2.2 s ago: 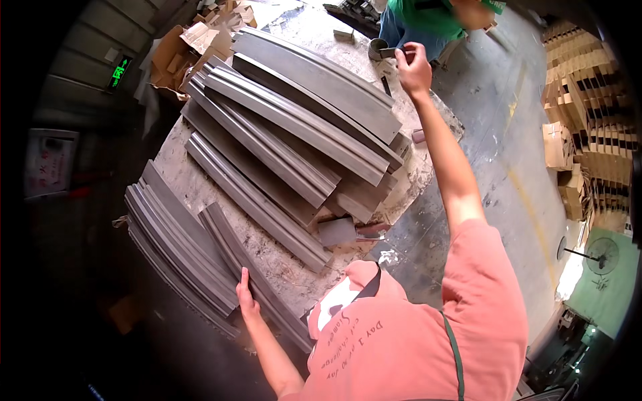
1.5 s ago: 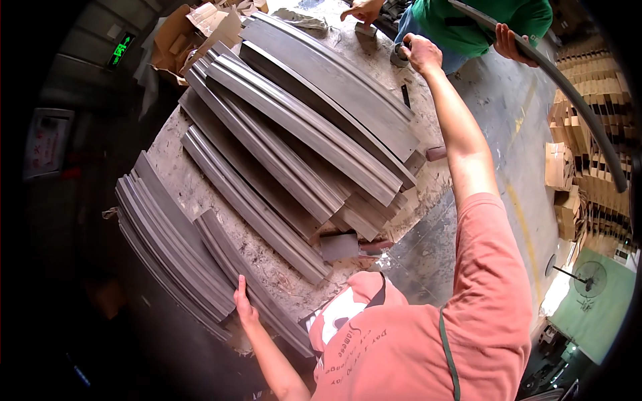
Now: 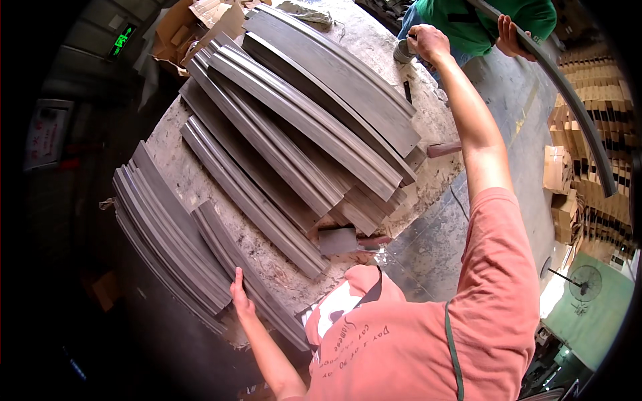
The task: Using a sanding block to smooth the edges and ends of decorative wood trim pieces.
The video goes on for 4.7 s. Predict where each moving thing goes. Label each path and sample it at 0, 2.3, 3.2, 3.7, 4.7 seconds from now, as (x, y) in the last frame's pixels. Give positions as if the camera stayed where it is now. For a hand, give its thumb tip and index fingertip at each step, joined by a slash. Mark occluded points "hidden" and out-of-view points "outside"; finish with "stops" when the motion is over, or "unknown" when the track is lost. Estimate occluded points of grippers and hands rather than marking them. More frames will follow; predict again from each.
long gray grooved wood trim piece: (244, 279) (239, 280) (199, 286) (204, 290) (188, 328)
small gray sanding block: (409, 43) (421, 61) (332, 258) (359, 276) (328, 352)
left hand: (238, 270)/(244, 269) (229, 268)/(239, 266) (175, 267)/(189, 260) (186, 275)/(196, 268) (154, 322)/(146, 294)
right hand: (410, 39)/(410, 34) (426, 64)/(416, 67) (351, 262)/(331, 262) (373, 283)/(359, 277) (336, 349)/(321, 342)

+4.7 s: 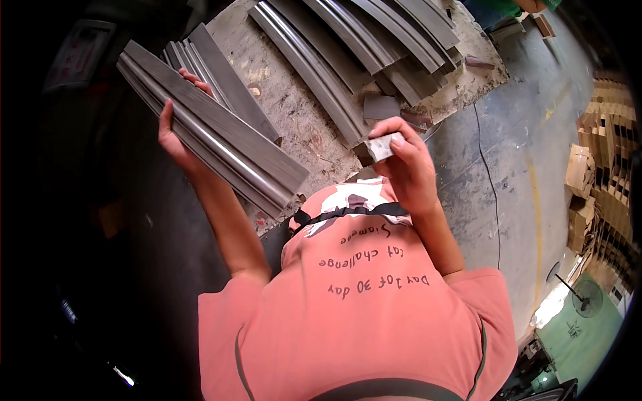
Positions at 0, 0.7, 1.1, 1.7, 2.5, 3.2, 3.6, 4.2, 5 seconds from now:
long gray grooved wood trim piece: (206, 130) (204, 146) (194, 148) (191, 156) (193, 151) (190, 151) (191, 149) (193, 148) (195, 145)
small gray sanding block: (380, 149) (346, 206) (345, 170) (330, 155) (333, 150) (336, 146) (318, 153) (320, 153) (320, 166)
left hand: (173, 103)/(183, 73) (152, 130)/(163, 105) (138, 145)/(142, 122) (134, 156)/(138, 126) (136, 156)/(140, 127) stops
right hand: (393, 139)/(374, 133) (347, 208)/(342, 181) (349, 154)/(340, 143) (330, 128)/(320, 134) (331, 126)/(324, 128) (334, 129)/(329, 124) (314, 141)/(315, 132) (314, 142)/(317, 131) (312, 168)/(318, 140)

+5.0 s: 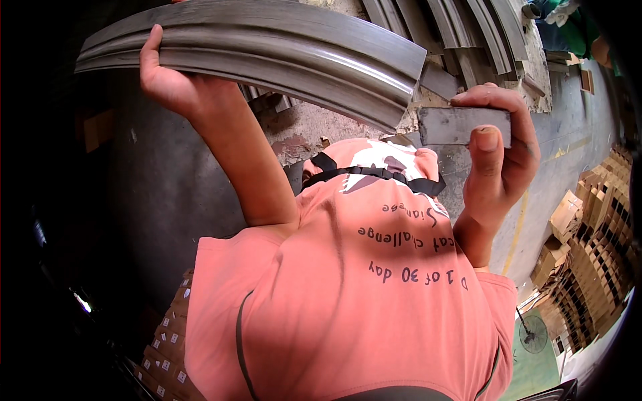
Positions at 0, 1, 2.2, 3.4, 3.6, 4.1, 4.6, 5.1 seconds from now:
long gray grooved wood trim piece: (236, 42) hidden (241, 40) (256, 55) (255, 53) (263, 66) (258, 64) (257, 72)
small gray sanding block: (463, 127) (459, 135) (480, 136) (458, 120) (453, 139) (464, 158) (464, 170) (448, 195)
right hand: (461, 127)/(465, 97) (452, 144)/(463, 101) (505, 137)/(479, 96) (479, 136)/(455, 89) (463, 148)/(473, 106) (472, 159)/(479, 122) (487, 166)/(461, 129) (470, 184)/(443, 165)

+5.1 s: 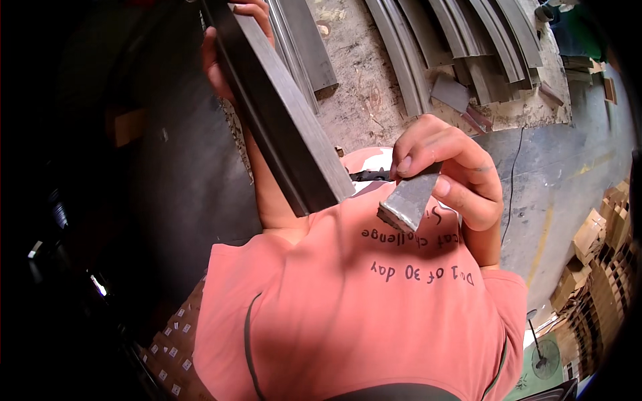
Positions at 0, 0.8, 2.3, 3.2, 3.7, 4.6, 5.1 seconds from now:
small gray sanding block: (410, 197) (388, 188) (398, 178) (417, 156) (408, 157) (391, 153) (391, 159)
left hand: (209, 32)/outside (204, 38)/(219, 5) (198, 44)/(219, 5) (194, 49)/outside (197, 50)/(234, 1) (209, 42)/(225, 8) (196, 52)/(230, 1)
right hand: (436, 188)/(404, 168) (413, 179)/(386, 154) (421, 173)/(396, 144) (432, 167)/(415, 127) (415, 175)/(423, 133) (402, 171)/(404, 135) (402, 175)/(404, 137)

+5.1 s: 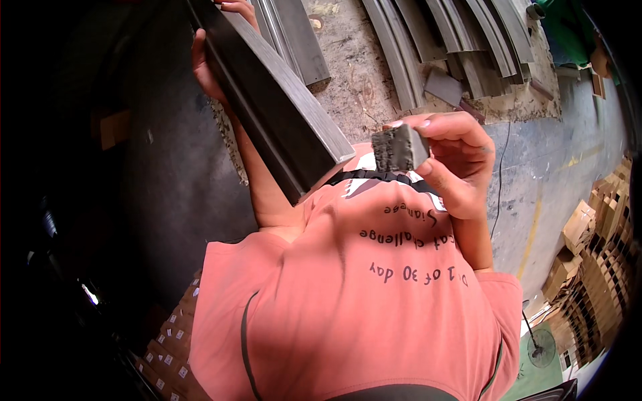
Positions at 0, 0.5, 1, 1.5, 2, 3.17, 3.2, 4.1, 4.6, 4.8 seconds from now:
long gray grooved wood trim piece: (256, 80) (256, 79) (250, 85) (249, 87) (247, 89) (253, 82) (277, 76) (264, 87) stops
small gray sanding block: (401, 149) (401, 160) (384, 178) (379, 184) (378, 184) (381, 164) (384, 162) (394, 180) (411, 166) (396, 178)
left hand: (189, 41)/outside (186, 44)/outside (188, 37)/(200, 2) unknown
right hand: (412, 166)/(416, 126) (415, 175)/(413, 133) (407, 182)/(395, 146) (406, 186)/(392, 152) (404, 188)/(394, 151) (397, 179)/(388, 136) (400, 178)/(392, 134) (414, 178)/(418, 157) (429, 170)/(431, 149) (419, 179)/(424, 156)

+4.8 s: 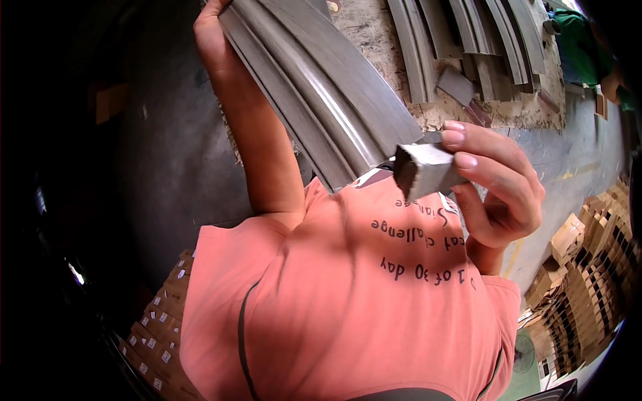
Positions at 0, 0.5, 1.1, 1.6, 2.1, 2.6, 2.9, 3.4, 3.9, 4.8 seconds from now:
long gray grooved wood trim piece: (285, 60) (288, 60) (299, 59) (303, 61) (304, 60) (304, 59) (306, 56) (297, 54) (283, 41) (248, 60)
small gray sanding block: (429, 169) (440, 160) (448, 156) (439, 156) (451, 148) (457, 146) (429, 158) (466, 150) (439, 109) (374, 175)
left hand: outside outside outside outside (245, 0)/outside outside outside outside (225, 10)/outside (180, 30)/(192, 1)
right hand: (450, 172)/(464, 150) (453, 164)/(466, 143) (459, 160)/(479, 139) (459, 161)/(472, 142) (460, 159)/(472, 135) (467, 158)/(476, 130) (455, 158)/(463, 133) (463, 169)/(503, 137) (430, 147)/(454, 91) (390, 195)/(395, 160)

